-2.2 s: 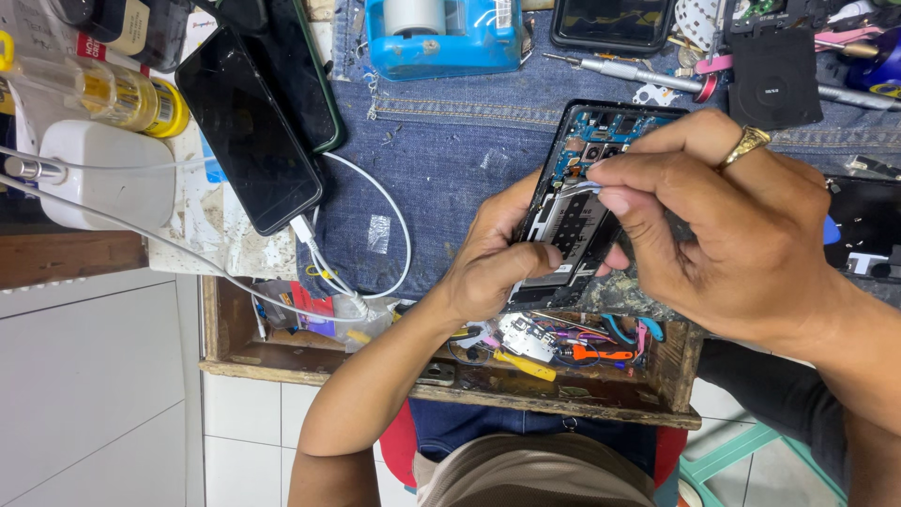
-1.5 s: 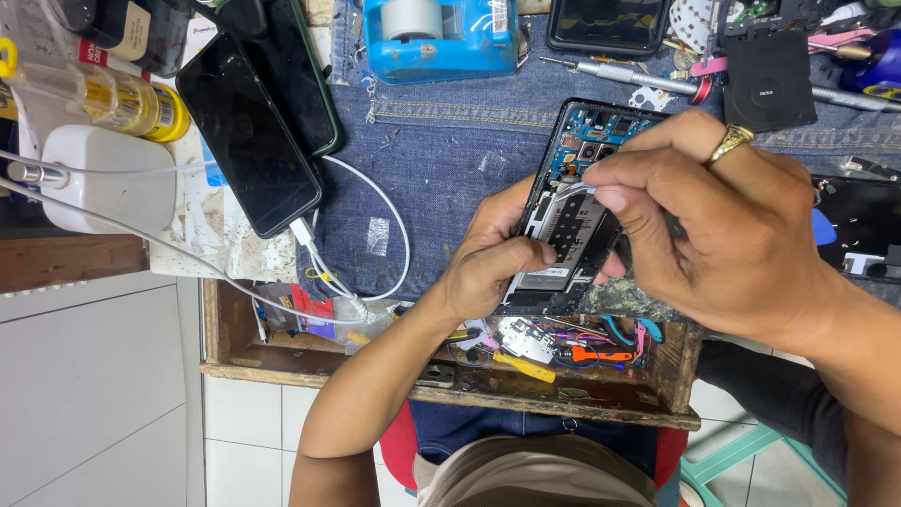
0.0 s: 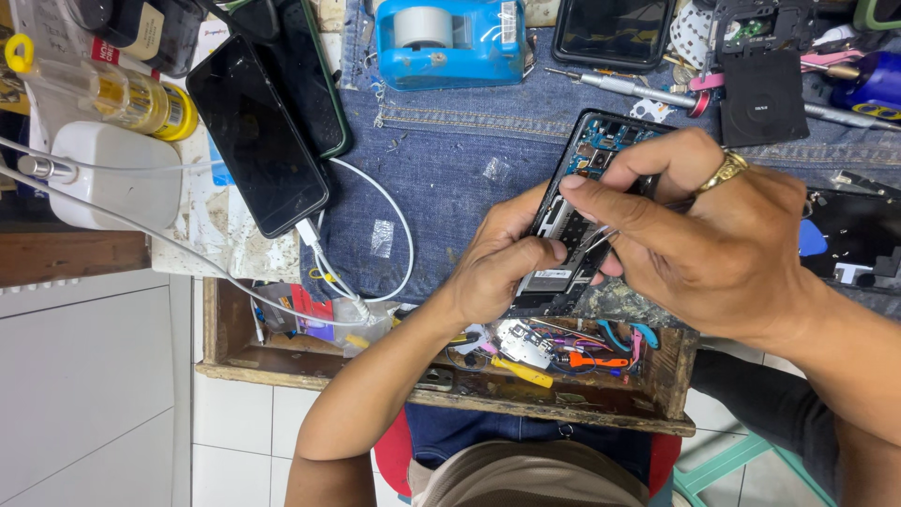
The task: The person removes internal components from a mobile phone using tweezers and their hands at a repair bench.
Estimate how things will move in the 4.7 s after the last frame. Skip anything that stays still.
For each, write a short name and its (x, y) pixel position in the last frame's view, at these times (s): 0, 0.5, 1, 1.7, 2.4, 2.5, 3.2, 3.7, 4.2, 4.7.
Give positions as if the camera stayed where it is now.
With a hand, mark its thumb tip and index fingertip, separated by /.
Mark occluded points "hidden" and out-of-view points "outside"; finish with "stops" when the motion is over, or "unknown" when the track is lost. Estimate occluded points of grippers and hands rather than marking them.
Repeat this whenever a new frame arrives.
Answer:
opened phone with exposed battery and blue board: (588, 218) (590, 224) (583, 228) (480, 184) (486, 199) (488, 200) (492, 213) (487, 208) stops
curved metal tweezers: (608, 234) (621, 200) (637, 184) (681, 186) (627, 159) (615, 175) (618, 202) stops
left hand: (551, 254)/(603, 202) (557, 253)/(603, 205) (554, 258)/(616, 206) (514, 197)/(496, 127) (522, 194)/(486, 145) (525, 190)/(487, 141) (536, 207)/(506, 161) (532, 204)/(514, 161) (532, 204)/(511, 161) (529, 202)/(506, 160)
right hand: (604, 228)/(573, 187) (589, 208)/(591, 192) (608, 192)/(600, 165) (612, 189)/(606, 166) (622, 177)/(594, 129) (611, 197)/(583, 143) (615, 213)/(593, 179) stops

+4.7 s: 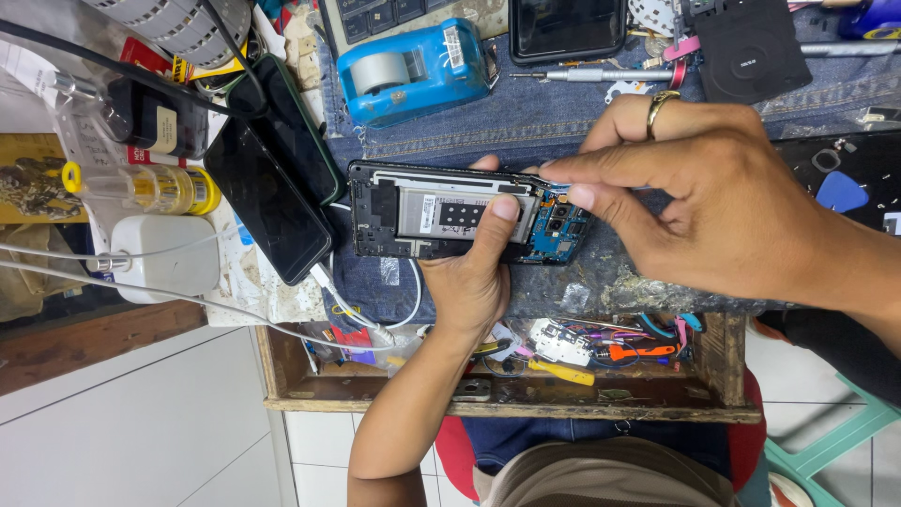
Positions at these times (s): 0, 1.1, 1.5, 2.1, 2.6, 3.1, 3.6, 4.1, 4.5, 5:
opened phone with exposed battery and blue board: (469, 213) (470, 218) (468, 218) (465, 213) (468, 209) (468, 213) (464, 212) (464, 211) (481, 209) (514, 221)
curved metal tweezers: (577, 187) (577, 183) (578, 182) (576, 181) (575, 183) (582, 186) (610, 187) (612, 191) (600, 175) (652, 164)
left hand: (508, 202)/(481, 165) (514, 200)/(488, 160) (507, 198)/(481, 161) (506, 199)/(477, 160) (504, 197)/(466, 158) (506, 199)/(476, 159) (503, 197)/(477, 156) (502, 202)/(481, 157) (509, 207)/(502, 159) (548, 230)/(531, 201)
right hand: (581, 199)/(548, 174) (592, 195)/(560, 168) (588, 196)/(555, 169) (582, 192)/(553, 167) (572, 194)/(553, 167) (580, 199)/(561, 172) (581, 200)/(581, 157) (580, 213)/(586, 183) (579, 189)/(582, 159) (586, 218)/(559, 185)

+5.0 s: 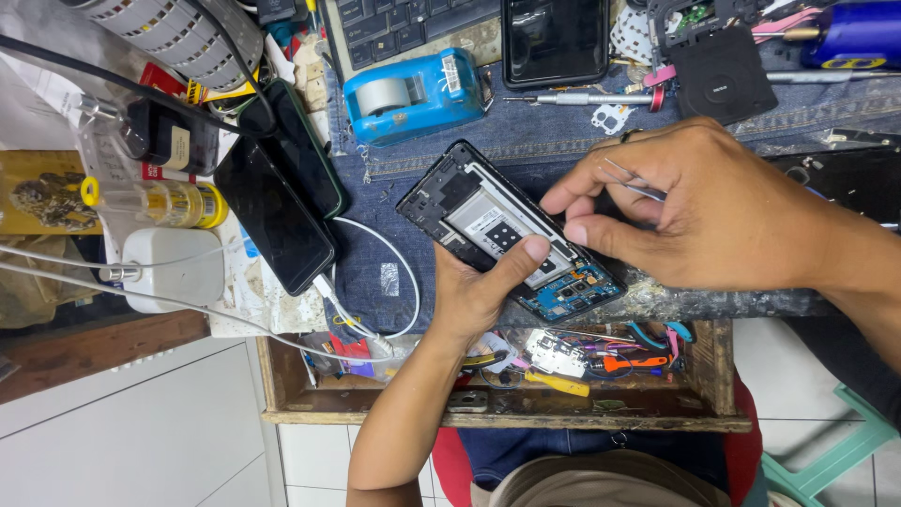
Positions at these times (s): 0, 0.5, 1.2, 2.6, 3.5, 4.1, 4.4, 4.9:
opened phone with exposed battery and blue board: (510, 237) (518, 232) (545, 240) (518, 235) (519, 240) (539, 254) (539, 247) (528, 238)
curved metal tweezers: (636, 184) (629, 198) (627, 204) (620, 212) (598, 252) (635, 226) (640, 211) (634, 220)
left hand: (542, 245)/(526, 217) (544, 239)/(526, 185) (554, 259)/(559, 173) (547, 226)/(526, 185) (547, 232)/(527, 189) (572, 251)/(558, 224) (562, 247)/(555, 222) (550, 248)/(534, 194)
right hand: (577, 234)/(551, 203) (575, 240)/(561, 191) (595, 245)/(596, 213) (581, 243)/(559, 197) (564, 243)/(560, 206) (565, 232)/(533, 174) (568, 237)/(551, 178) (570, 240)/(555, 189)

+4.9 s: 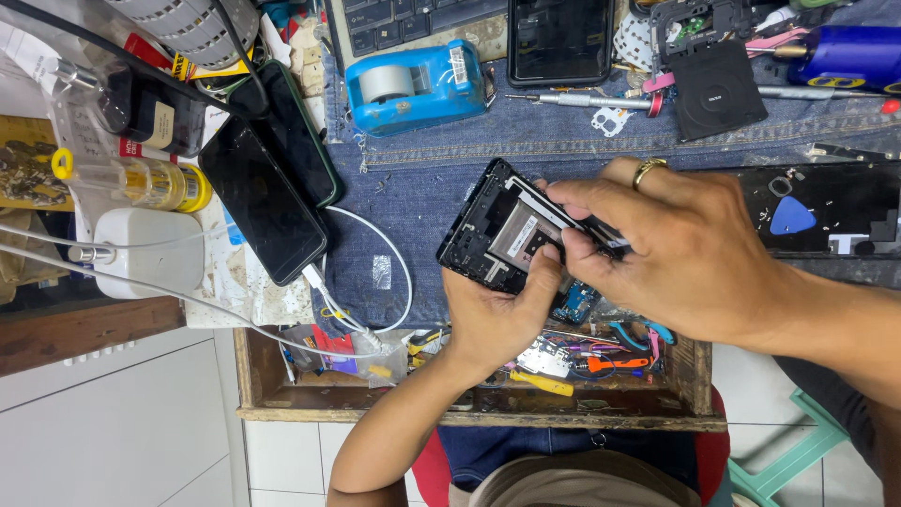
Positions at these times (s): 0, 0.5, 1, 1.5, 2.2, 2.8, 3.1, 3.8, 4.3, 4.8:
opened phone with exposed battery and blue board: (529, 239) (531, 244) (533, 243) (532, 245) (524, 242) (528, 253) (535, 260) (541, 265) stops
curved metal tweezers: (639, 225) (632, 234) (618, 254) (617, 226) (626, 216) (669, 187) (674, 184) (644, 185) (629, 182) (633, 178)
long thin white plastic strip: (549, 208) (549, 208) (549, 208) (549, 208) (549, 208) (560, 235) (570, 243) (578, 251) stops
left hand: (551, 249)/(537, 195) (554, 250)/(541, 203) (559, 253)/(540, 204) (559, 257)/(548, 207) (546, 235)/(535, 199) (563, 249)/(552, 216) (569, 255)/(563, 219) (572, 259)/(566, 227) (554, 240)/(561, 224) (545, 233)/(557, 221)
right hand: (573, 243)/(561, 191) (579, 247)/(560, 192) (573, 240)/(563, 197) (573, 245)/(566, 198) (573, 243)/(560, 192) (573, 224)/(557, 183) (579, 220)/(561, 185) (571, 217)/(570, 194) (575, 208)/(581, 202) (570, 208)/(574, 206)

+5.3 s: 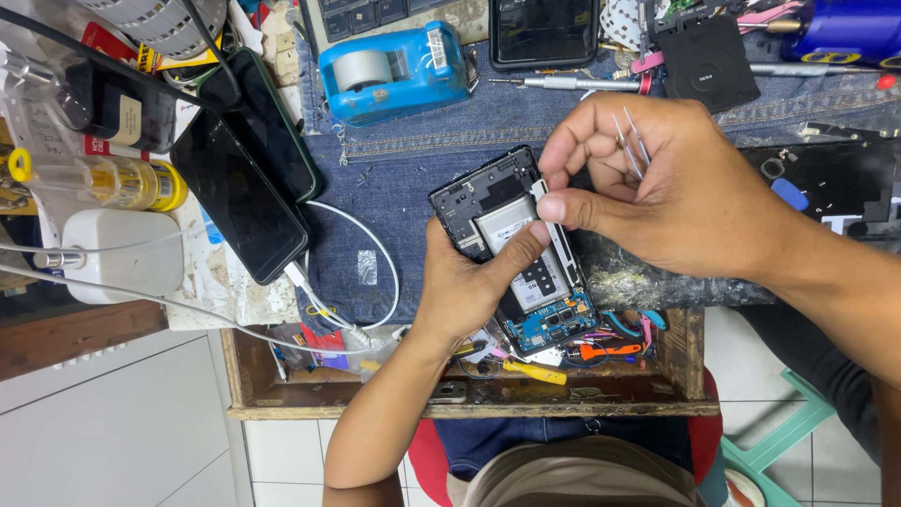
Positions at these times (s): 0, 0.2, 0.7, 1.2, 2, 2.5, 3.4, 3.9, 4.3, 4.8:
opened phone with exposed battery and blue board: (515, 251) (515, 248) (508, 238) (474, 229) stops
curved metal tweezers: (633, 146) (629, 149) (626, 164) (609, 184) (608, 173) (614, 174) (620, 153) (618, 170) (621, 179) (604, 197)
long thin white plastic strip: (558, 237) (557, 231) (549, 201) (478, 191) (461, 186) (464, 187) (471, 188) (466, 195) stops
left hand: (546, 230)/(539, 202) (549, 229)/(538, 195) (546, 224)/(525, 184) (486, 206)/(445, 165) (459, 201)/(429, 163) (462, 201)/(432, 165) (465, 200)/(434, 167) (452, 204)/(431, 163) (467, 206)/(432, 165) (473, 203)/(437, 164)
right hand: (548, 210)/(552, 177) (540, 220)/(544, 177) (539, 212)/(534, 160) (532, 242)/(520, 166) (538, 198)/(535, 174) (543, 195)/(540, 181) (553, 194)/(545, 194) (554, 233)/(546, 194) (552, 217)/(544, 192) (557, 214)/(546, 190)

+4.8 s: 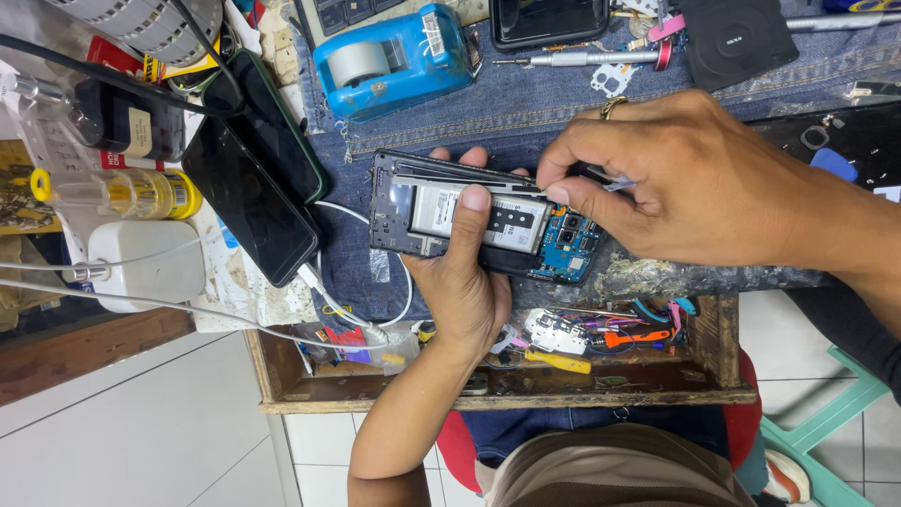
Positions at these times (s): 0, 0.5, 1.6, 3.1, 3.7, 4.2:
curved metal tweezers: (614, 180) (637, 150) (650, 122) (649, 124) (637, 136) (618, 133)
long thin white plastic strip: (469, 187) (474, 193) (474, 196) (466, 194) (468, 184) (453, 176)
left hand: (477, 194)/(440, 156) (479, 200)/(441, 155) (516, 209)/(481, 173) (524, 215)/(479, 178) (528, 213)/(480, 179) (513, 207)/(466, 168)
right hand: (565, 201)/(552, 177) (570, 198)/(550, 173) (579, 190)/(565, 175) (567, 196)/(558, 186) (574, 199)/(559, 179) (579, 165)/(555, 111)

